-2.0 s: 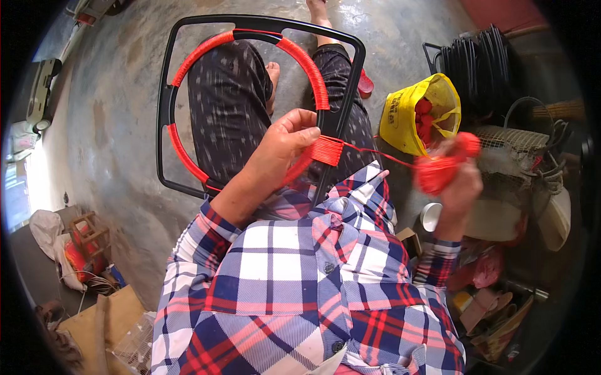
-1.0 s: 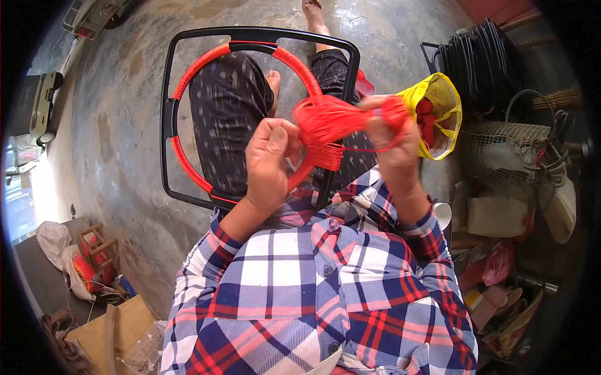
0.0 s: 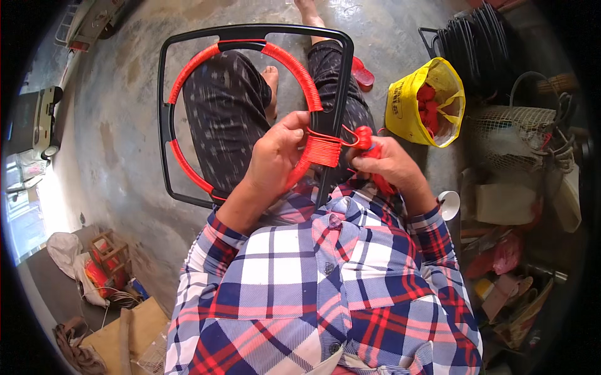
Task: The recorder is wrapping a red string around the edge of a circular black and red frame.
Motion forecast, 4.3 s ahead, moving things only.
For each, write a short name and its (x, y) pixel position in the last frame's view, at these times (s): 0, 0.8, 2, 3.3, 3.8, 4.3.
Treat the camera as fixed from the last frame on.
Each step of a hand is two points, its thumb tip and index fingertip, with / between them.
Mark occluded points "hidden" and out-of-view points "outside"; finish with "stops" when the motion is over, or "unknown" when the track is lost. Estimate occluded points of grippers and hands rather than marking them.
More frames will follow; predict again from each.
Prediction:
bundle of red string: (372, 157) (416, 171) (299, 101) (373, 143) (358, 139) (401, 173)
left hand: (298, 130)/(323, 118) (305, 131)/(305, 135) (315, 140)/(322, 114) (308, 131)/(318, 115) (314, 142)/(314, 133) (312, 136)/(307, 132)
right hand: (355, 166)/(350, 158) (410, 155)/(413, 162) (341, 142)/(343, 123) (346, 144)/(353, 144) (340, 142)/(338, 140) (393, 174)/(395, 159)

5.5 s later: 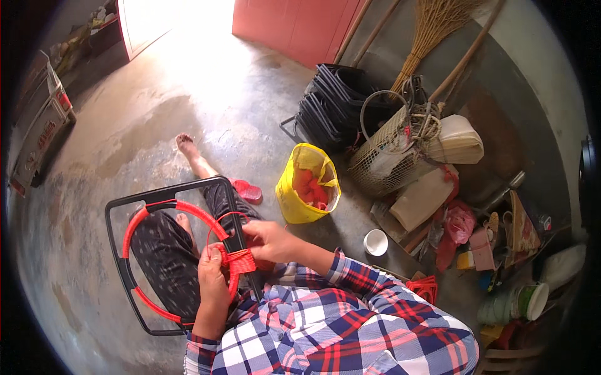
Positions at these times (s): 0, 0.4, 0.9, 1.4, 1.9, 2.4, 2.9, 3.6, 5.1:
bundle of red string: (235, 253) (218, 250) (349, 189) (287, 241) (296, 253) (358, 220) (219, 243) (222, 238) (277, 263)
left hand: (220, 249)/(230, 247) (213, 267)/(218, 255) (209, 248)/(215, 236) (220, 253)/(229, 244) (222, 256)/(221, 255) (221, 256)/(224, 248) (211, 250)/(204, 233) (232, 254)/(229, 240) (245, 250)/(218, 233)
right hand: (249, 250)/(239, 238) (235, 266)/(223, 247) (360, 164)/(347, 161) (277, 233)/(278, 235) (285, 250)/(286, 251) (359, 199)/(356, 203) (233, 241)/(219, 233) (257, 240)/(249, 226) (295, 266)/(268, 265)

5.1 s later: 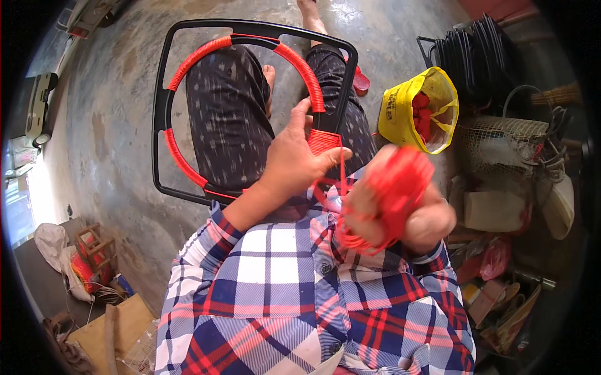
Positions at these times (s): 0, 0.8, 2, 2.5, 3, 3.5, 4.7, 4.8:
bundle of red string: (393, 195) (344, 158) (443, 139) (369, 147) (364, 150) (380, 151) (375, 151) (399, 151)
left hand: (334, 138)/(312, 102) (308, 115)/(319, 116) (291, 116)/(299, 104) (306, 130)/(327, 110) (306, 130)/(324, 111) (305, 122)/(323, 113) (319, 128)/(322, 125) (320, 134)/(324, 127)
right hand: (413, 217)/(377, 188) (339, 142)/(330, 114) (480, 122)/(466, 109) (351, 143)/(345, 134) (346, 146)/(341, 137) (410, 119)/(402, 130) (371, 127)/(369, 129) (404, 121)/(396, 123)

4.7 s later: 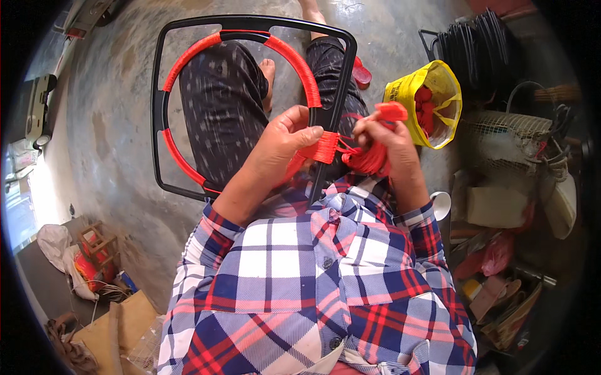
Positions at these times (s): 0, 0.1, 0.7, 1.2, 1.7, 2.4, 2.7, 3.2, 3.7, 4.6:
bundle of red string: (376, 145) (400, 145) (303, 120) (290, 92) (390, 145) (361, 113) (334, 130) (330, 142) (351, 117) (372, 118)
left hand: (318, 123)/(321, 120) (318, 129)/(323, 122) (299, 114)/(299, 91) (312, 133)/(317, 107) (311, 126)/(319, 113) (322, 134)/(321, 126) (318, 140)/(316, 136) (312, 124)/(304, 122) (309, 115)/(308, 115) (316, 121)/(307, 95)
right hand: (371, 121)/(369, 123) (405, 115)/(397, 117) (317, 123)/(305, 96) (335, 136)/(338, 117) (434, 137)/(418, 135) (384, 98)/(383, 78) (335, 113)/(334, 108) (339, 150)/(339, 128) (346, 122)/(353, 94) (395, 117)/(382, 88)

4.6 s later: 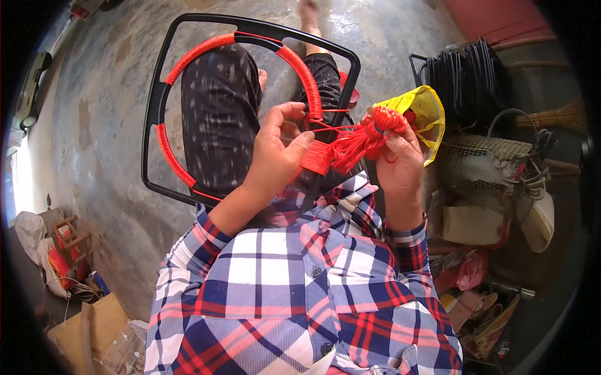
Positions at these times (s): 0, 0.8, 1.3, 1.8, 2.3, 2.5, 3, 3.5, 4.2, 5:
bundle of red string: (366, 137) (394, 141) (465, 166) (378, 156) (439, 173) (482, 197) (343, 192) (278, 110) (293, 113) (384, 117)
left hand: (312, 135)/(305, 109) (308, 132)/(300, 108) (312, 135)/(315, 115) (316, 145)/(308, 137) (306, 138)/(304, 125) (306, 131)/(303, 120) (283, 112)/(302, 116) (276, 114)/(277, 122) (277, 117)/(281, 113) (305, 134)/(315, 121)
right hand: (388, 138)/(378, 110) (439, 161)/(414, 135) (499, 173)/(492, 162) (371, 145)/(373, 133) (450, 155)/(447, 150) (497, 198)/(493, 193) (326, 174)/(316, 148) (354, 114)/(353, 99) (397, 122)/(447, 87) (411, 126)/(432, 77)

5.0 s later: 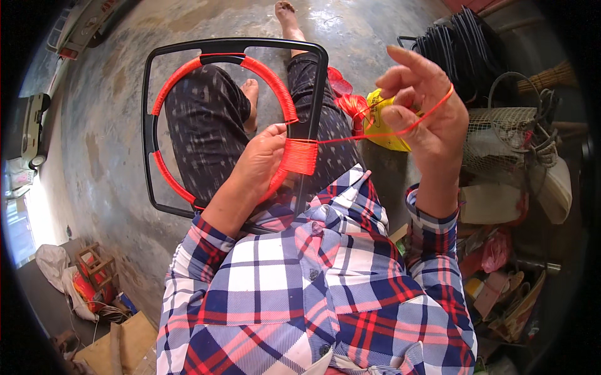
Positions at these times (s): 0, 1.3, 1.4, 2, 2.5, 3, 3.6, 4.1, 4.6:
black frame with red-wrapped ring: (231, 133) (235, 127) (234, 130) (230, 133) (233, 131) (234, 128) (229, 131) (221, 129) (220, 128)
bundle of red string: (353, 107) (326, 136) (335, 122) (359, 132) (355, 152) (322, 147) (359, 106) (359, 106) (360, 117)
left hand: (290, 138)/(299, 123) (308, 133)/(320, 123) (312, 135)/(322, 134) (303, 135)/(315, 134) (309, 130)/(319, 125) (315, 130)/(327, 123) (305, 136)/(316, 141) (295, 140)/(306, 147) (294, 143)/(311, 153)
right hand: (379, 111)/(395, 52) (331, 181)/(341, 80) (350, 157)/(352, 85) (352, 117)/(351, 84) (341, 167)/(327, 107) (356, 158)/(340, 102) (346, 119)/(335, 110) (356, 145)/(354, 149) (350, 144)/(349, 136)

